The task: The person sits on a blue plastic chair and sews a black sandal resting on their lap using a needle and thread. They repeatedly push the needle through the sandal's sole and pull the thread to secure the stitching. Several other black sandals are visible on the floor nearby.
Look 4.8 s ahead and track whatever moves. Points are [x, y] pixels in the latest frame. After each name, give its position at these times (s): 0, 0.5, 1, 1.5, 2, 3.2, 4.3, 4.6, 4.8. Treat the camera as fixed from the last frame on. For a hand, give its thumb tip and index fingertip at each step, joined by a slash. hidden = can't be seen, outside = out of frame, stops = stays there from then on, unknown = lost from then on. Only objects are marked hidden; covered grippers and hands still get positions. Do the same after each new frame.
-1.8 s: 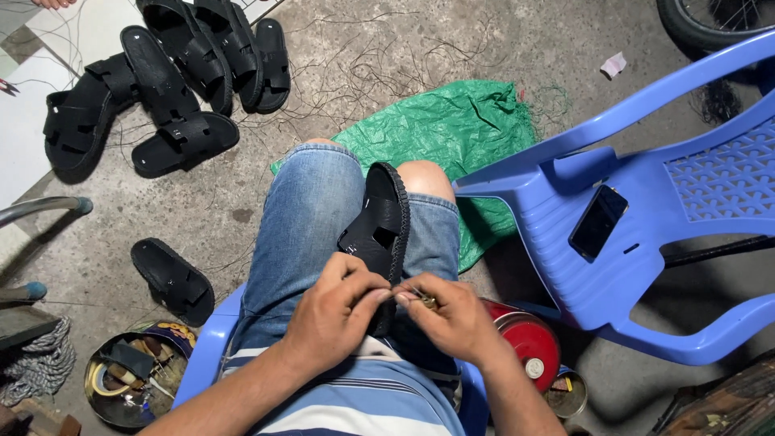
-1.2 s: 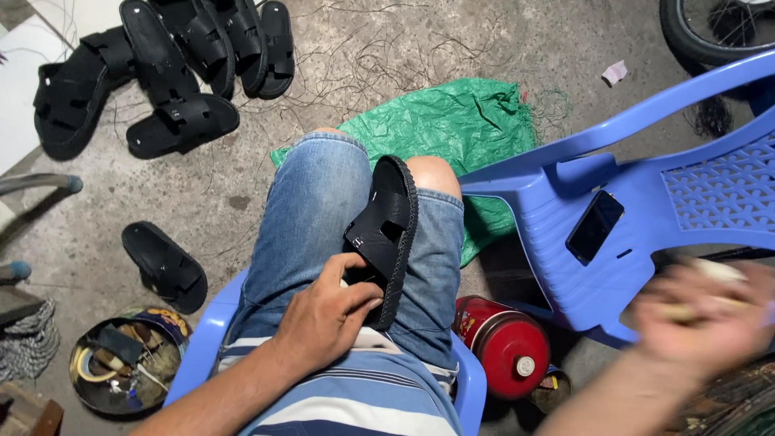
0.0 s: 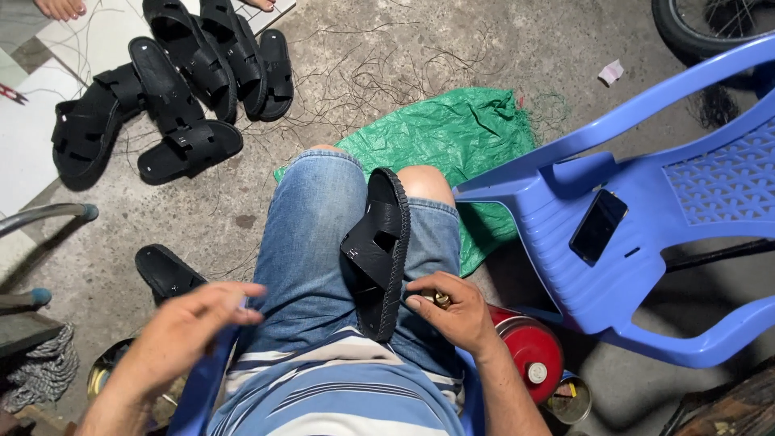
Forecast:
sewing awl with brass collar: [438, 297] [436, 302] [434, 297] [441, 279] [405, 286] hidden hidden hidden hidden
left hand: [235, 297]/[247, 321] [356, 333]/[365, 329] [376, 311]/[372, 291] [294, 279]/[307, 288] [375, 309]/[370, 273] [387, 297]/[379, 268] [365, 283]/[362, 277] [373, 293]/[375, 288] [361, 299]/[390, 257]
right hand: [409, 298]/[409, 289] [411, 296]/[410, 296] [407, 293]/[405, 293] [431, 294]/[424, 267] [421, 301]/[393, 277] [424, 297]/[397, 270] [404, 293]/[395, 272] [403, 292]/[394, 270] [448, 309]/[417, 272]

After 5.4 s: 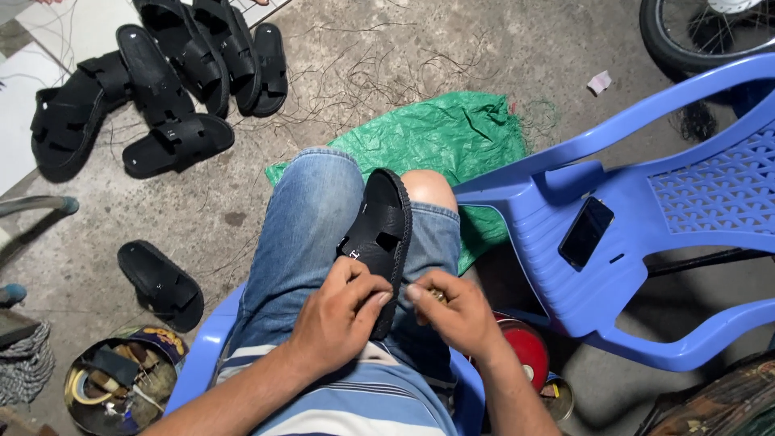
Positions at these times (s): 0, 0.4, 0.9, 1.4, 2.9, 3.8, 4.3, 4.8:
sewing awl with brass collar: [435, 294] [469, 293] [451, 292] [433, 292] hidden hidden hidden hidden
left hand: [384, 297]/[388, 291] [381, 311]/[385, 302] [358, 302]/[361, 282] [375, 329]/[369, 289] [382, 293]/[380, 293] [364, 299]/[367, 292] [358, 296]/[361, 289] [358, 309]/[393, 268]
right hand: [407, 297]/[405, 300] [469, 295]/[465, 305] [441, 302]/[437, 271] [409, 290]/[401, 288] [428, 305]/[400, 280] [408, 298]/[401, 277] [406, 299]/[393, 280] [417, 313]/[399, 283]

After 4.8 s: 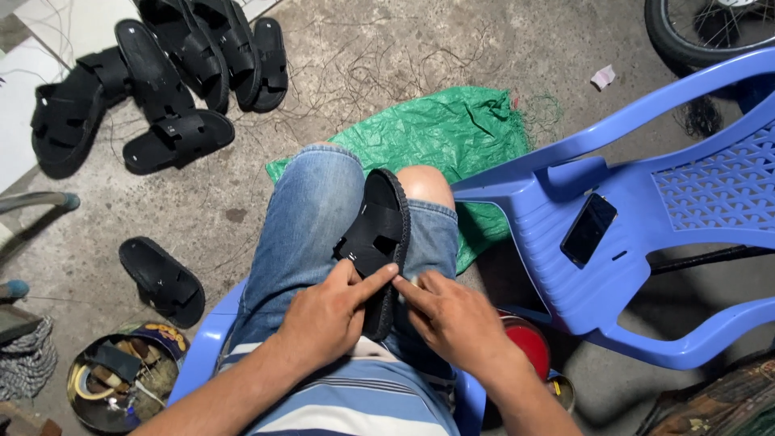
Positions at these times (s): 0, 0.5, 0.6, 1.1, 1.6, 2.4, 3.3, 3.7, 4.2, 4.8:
sewing awl with brass collar: hidden [440, 299] [460, 310] [440, 300] [551, 299] [431, 290] hidden hidden hidden hidden
left hand: [357, 306]/[392, 265] [399, 298]/[401, 277] [395, 294]/[398, 285] [380, 310]/[385, 300] [369, 311]/[368, 297] [343, 304]/[355, 281] [301, 283]/[301, 259] [380, 296]/[376, 295] [384, 291]/[381, 295] [344, 310]/[350, 311]
right hand: [416, 310]/[398, 280] [453, 314]/[427, 272] [429, 317]/[423, 269] [422, 300]/[428, 304] [555, 303]/[549, 276] [410, 287]/[408, 288] [427, 304]/[403, 280] [425, 298]/[398, 277] [419, 301]/[398, 276] [404, 295]/[393, 275]

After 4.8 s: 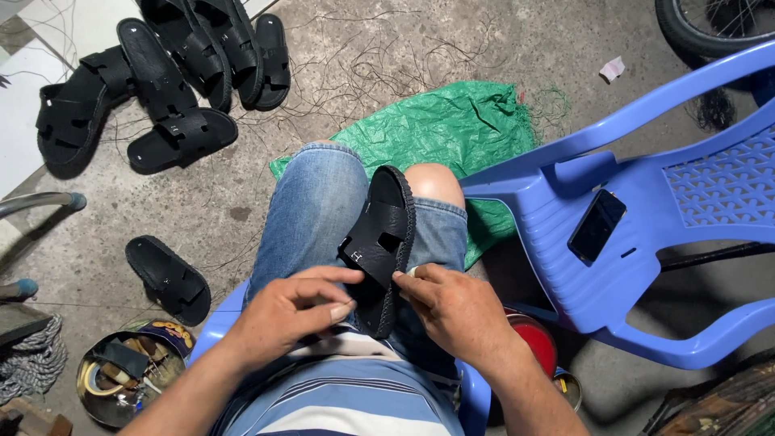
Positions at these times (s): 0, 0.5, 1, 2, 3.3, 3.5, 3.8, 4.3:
sewing awl with brass collar: hidden hidden hidden hidden [435, 292] [435, 323] hidden hidden
left hand: [345, 312]/[351, 313] [370, 289]/[355, 286] [388, 315]/[381, 286] [378, 314]/[382, 306] [362, 292]/[364, 306] [323, 312]/[341, 300] [188, 278]/[174, 264] [360, 299]/[362, 282]
right hand: [406, 295]/[394, 275] [403, 296]/[391, 276] [469, 312]/[439, 276] [515, 286]/[513, 289] [406, 284]/[401, 278] [409, 324]/[405, 320] [480, 314]/[470, 280] [422, 299]/[397, 278]

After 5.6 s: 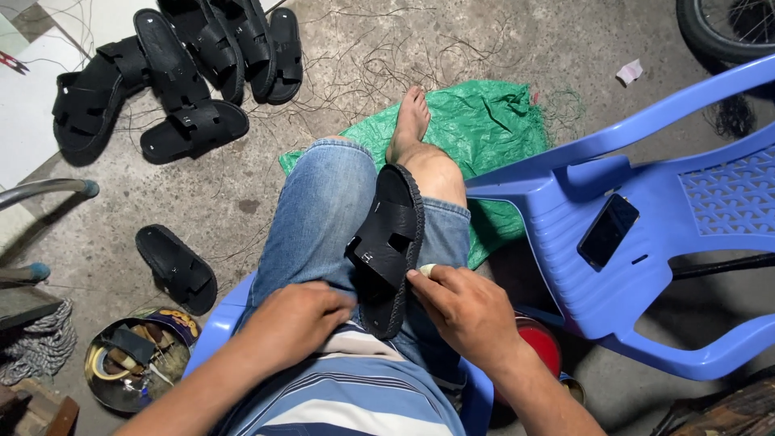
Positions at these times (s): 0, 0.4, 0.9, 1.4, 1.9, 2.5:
left hand: [353, 316]/[359, 307] [331, 349]/[341, 350] [365, 289]/[356, 276] [369, 309]/[406, 268] [409, 307]/[410, 273] [383, 312]/[388, 305]
right hand: [415, 290]/[409, 274] [423, 295]/[409, 276] [418, 295]/[405, 275] [427, 310]/[411, 281] [468, 315]/[442, 273] [463, 287]/[459, 293]

